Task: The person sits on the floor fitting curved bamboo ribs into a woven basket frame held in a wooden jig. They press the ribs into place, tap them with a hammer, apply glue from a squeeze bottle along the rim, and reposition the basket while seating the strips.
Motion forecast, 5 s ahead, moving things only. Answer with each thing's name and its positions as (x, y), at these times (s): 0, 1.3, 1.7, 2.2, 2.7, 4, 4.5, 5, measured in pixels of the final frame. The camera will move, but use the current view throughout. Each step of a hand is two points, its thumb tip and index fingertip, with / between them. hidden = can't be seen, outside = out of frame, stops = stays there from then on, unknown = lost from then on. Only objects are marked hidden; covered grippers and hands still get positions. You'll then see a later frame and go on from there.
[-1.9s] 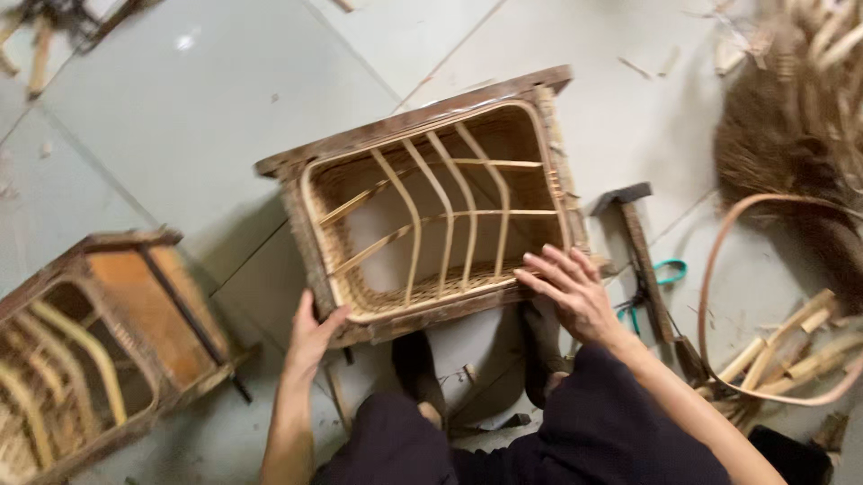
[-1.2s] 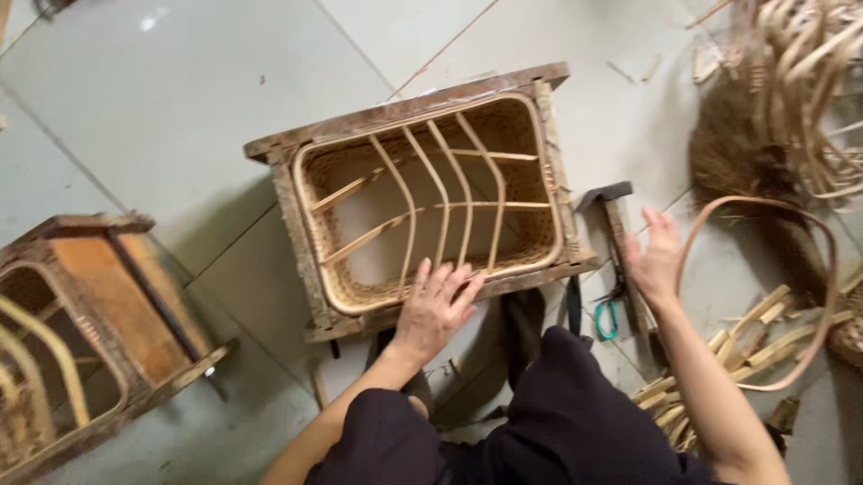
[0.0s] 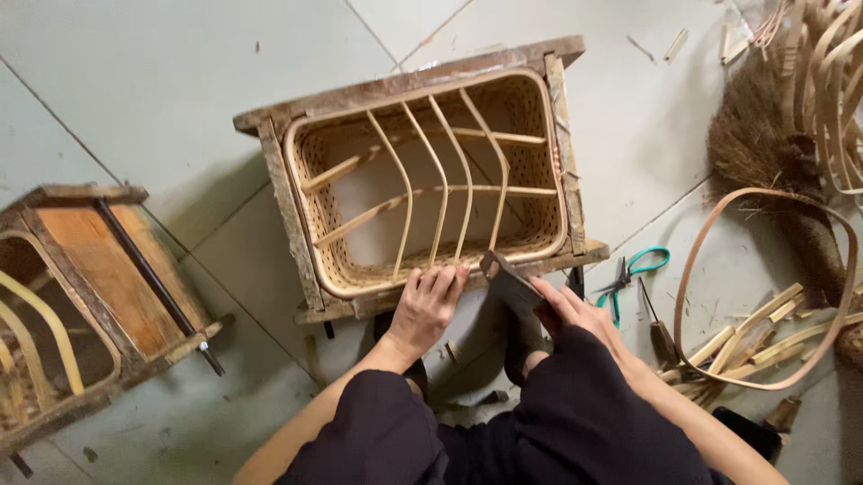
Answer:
wooden jig with woven basket and thin bamboo ribs: (423, 185) (468, 177) (478, 192) (500, 209) (500, 209) (413, 217) stops
wooden-handled hammer: (542, 309) (605, 195) (585, 185) (636, 207) stops
white glue bottle with red nozzle: hidden hidden hidden outside outside (568, 189) (557, 175) (560, 177)
left hand: (448, 291)/(462, 261) (338, 236)/(325, 224) (336, 190)/(312, 169) (240, 121)/(201, 105) (258, 142)/(220, 128) (322, 229)/(263, 207) (315, 234)/(256, 209) (310, 233)/(257, 215)
right hand: (540, 325)/(532, 272) (605, 175)/(635, 154) (605, 173)/(621, 146) outside outside (554, 195)/(584, 166) (542, 182)/(570, 152) (546, 183)/(573, 156)

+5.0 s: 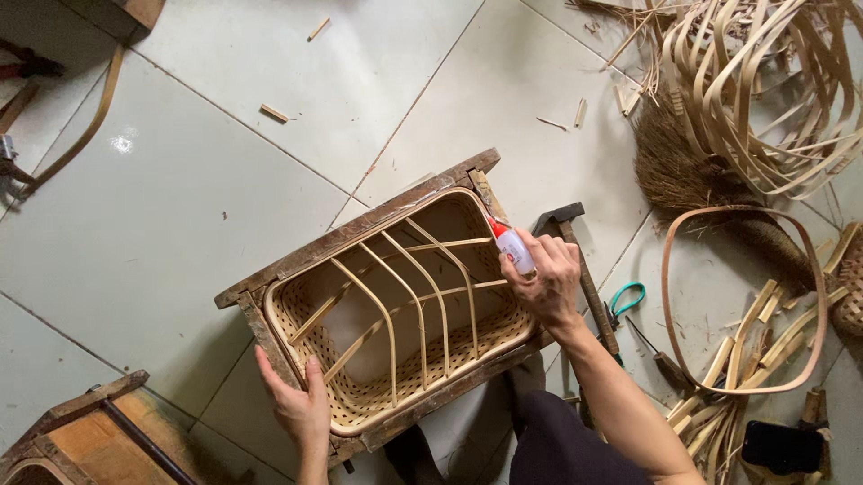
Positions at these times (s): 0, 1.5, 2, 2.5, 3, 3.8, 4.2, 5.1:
white glue bottle with red nozzle: (514, 249) (514, 250) (533, 273) (531, 277) (543, 293) (558, 317) (564, 324) (550, 343)
right hand: (504, 257)/(519, 228) (506, 256)/(519, 230) (522, 279)/(537, 250) (523, 285)/(535, 257) (533, 301)/(544, 271) (547, 325)/(558, 296) (553, 331)/(562, 301) (563, 354)/(534, 327)

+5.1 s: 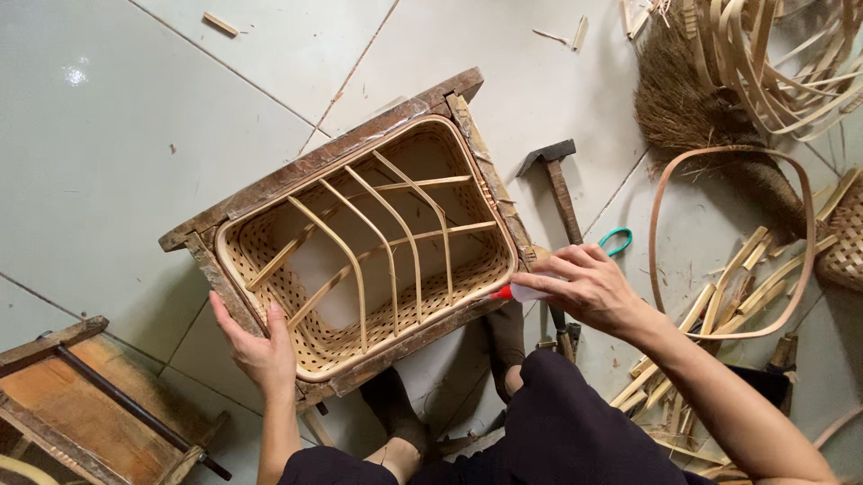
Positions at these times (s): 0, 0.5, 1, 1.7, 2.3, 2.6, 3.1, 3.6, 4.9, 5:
wooden jig with woven basket and thin bamboo ribs: (364, 248) (364, 247) (368, 242) (371, 239) (380, 231) (382, 229) (378, 228) (383, 224) (389, 218) (389, 218)
white glue bottle with red nozzle: (529, 290) (538, 282) (518, 286) (497, 290) (466, 297) (459, 297) (487, 286) (428, 308) (390, 324) (390, 324)
left hand: (272, 304)/(206, 293) (272, 307)/(206, 296) (273, 304)/(210, 294) (278, 300)/(211, 290) (279, 328)/(248, 316) (281, 325)/(251, 313) (278, 320)/(248, 306) (279, 317)/(250, 302) (282, 310)/(258, 296) (281, 310)/(256, 296)
right hand: (542, 300)/(514, 272) (562, 280)/(523, 266) (535, 290)/(505, 269) (522, 285)/(480, 272) (486, 300)/(449, 282) (480, 299)/(440, 283) (509, 288)/(468, 268) (448, 315)/(411, 292) (408, 325)/(371, 306) (407, 326)/(370, 307)

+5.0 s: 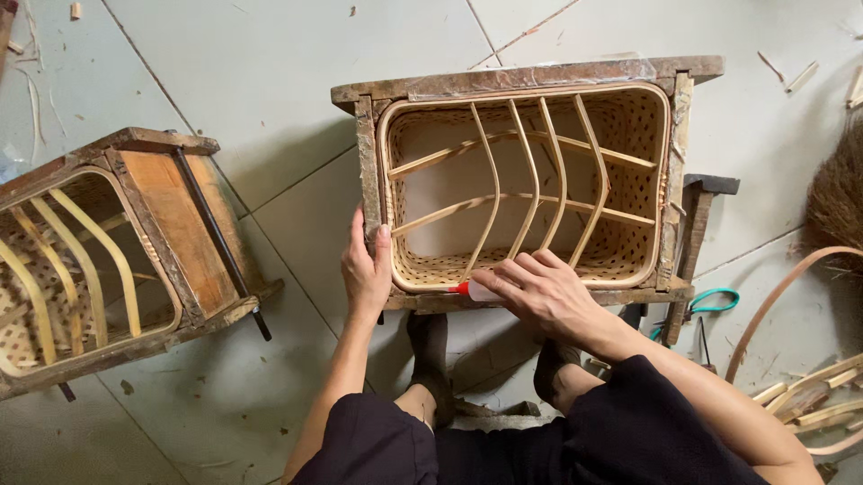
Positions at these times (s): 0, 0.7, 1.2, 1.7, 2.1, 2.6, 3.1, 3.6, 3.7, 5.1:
white glue bottle with red nozzle: (485, 290) (584, 279) (423, 313) (406, 301) (402, 302) (413, 308) (404, 253) (409, 272) (412, 278) (407, 221)
left hand: (383, 228)/(362, 204) (385, 237)/(367, 213) (374, 236)/(378, 218) stops
right hand: (500, 299)/(475, 265) (581, 303)/(562, 265) (421, 324)/(418, 304) (403, 309)/(400, 297) (398, 308)/(397, 303) (412, 317)/(410, 302) (402, 257)/(402, 259) (408, 276)/(407, 278) (409, 281)/(408, 282) (404, 225)/(407, 227)

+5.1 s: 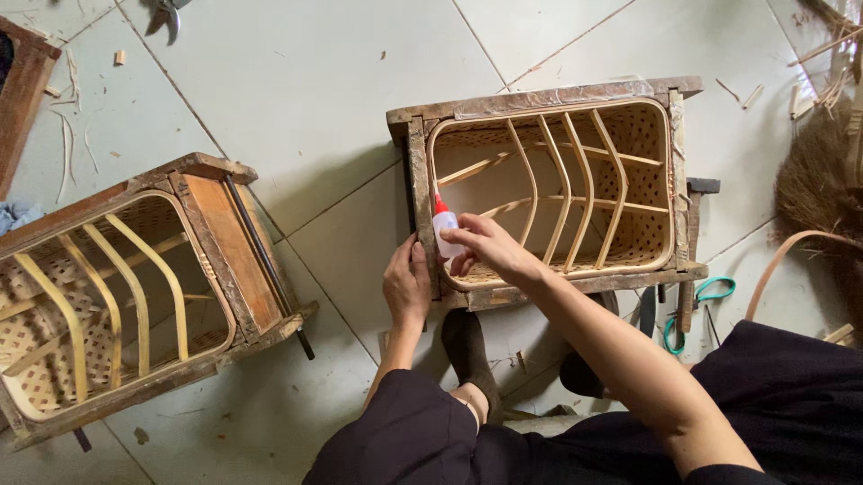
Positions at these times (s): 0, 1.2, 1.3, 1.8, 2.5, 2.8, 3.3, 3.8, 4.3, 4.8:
wooden jig with woven basket and thin bamboo ribs: (550, 194) (540, 219) (539, 219) (538, 223) (532, 226) (528, 228) (528, 228) (525, 229) (520, 231) (515, 234)
white glue bottle with red nozzle: (446, 230) (537, 122) (532, 124) (523, 120) (565, 110) (566, 111) (586, 112) (592, 109) (622, 108) (620, 111)
left hand: (416, 246)/(415, 234) (409, 258)/(408, 247) (409, 257)/(408, 246) (406, 262)/(404, 251) (402, 263)/(400, 254) (400, 266)/(398, 258) (399, 266)/(396, 257) (397, 268)/(391, 260) (395, 269)/(393, 261) (391, 273)/(389, 269)
right hand: (447, 232)/(445, 237) (538, 139)/(531, 103) (535, 142)/(526, 105) (535, 134)/(516, 101) (574, 126)/(556, 94) (574, 126)/(557, 93) (594, 122)/(576, 94) (597, 125)/(585, 93) (629, 116)/(612, 89) (629, 118)/(614, 92)

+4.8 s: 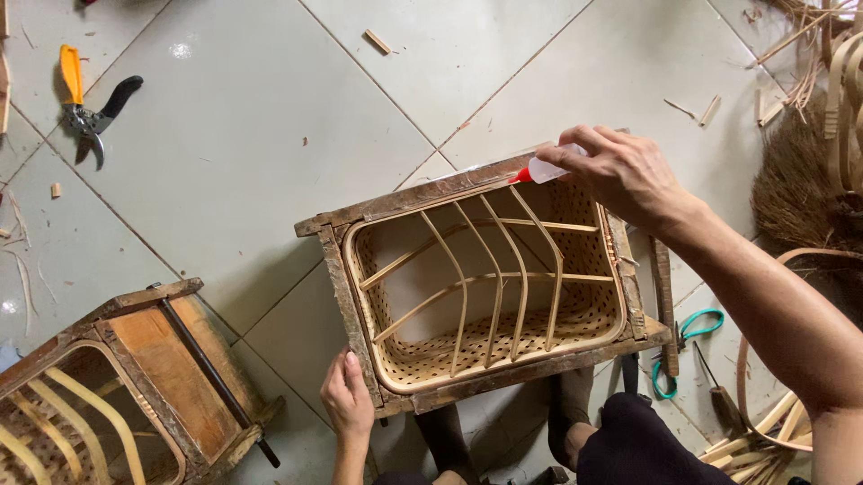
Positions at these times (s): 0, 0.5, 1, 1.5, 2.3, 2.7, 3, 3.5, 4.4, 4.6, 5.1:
wooden jig with woven basket and thin bamboo ribs: (483, 280) (481, 281) (479, 281) (476, 282) (473, 282) (472, 279) (462, 285) (457, 290) (469, 204) (474, 269) (458, 285)
white glue bottle with red nozzle: (547, 167) (572, 160) (571, 159) (594, 154) (604, 150) (619, 145) (676, 159) (691, 197) hidden hidden (703, 188)
left hand: (349, 356)/(351, 346) (347, 356)/(347, 346) (346, 359)/(356, 365) (345, 358)/(352, 370) (344, 359)/(351, 365) (343, 361)/(348, 365) (320, 344)/(321, 338) (334, 332)/(324, 301) (280, 312)/(282, 289) (291, 316)/(293, 299) (318, 312)/(321, 303)
right hand: (559, 174)/(538, 148) (584, 172)/(563, 145) (581, 168)/(558, 147) (602, 166)/(581, 142) (616, 158)/(592, 136) (631, 158)/(614, 132) (659, 176)/(677, 145) (683, 197)/(723, 176) (678, 180)/(670, 167) (686, 189)/(662, 177) (610, 236)/(609, 211)

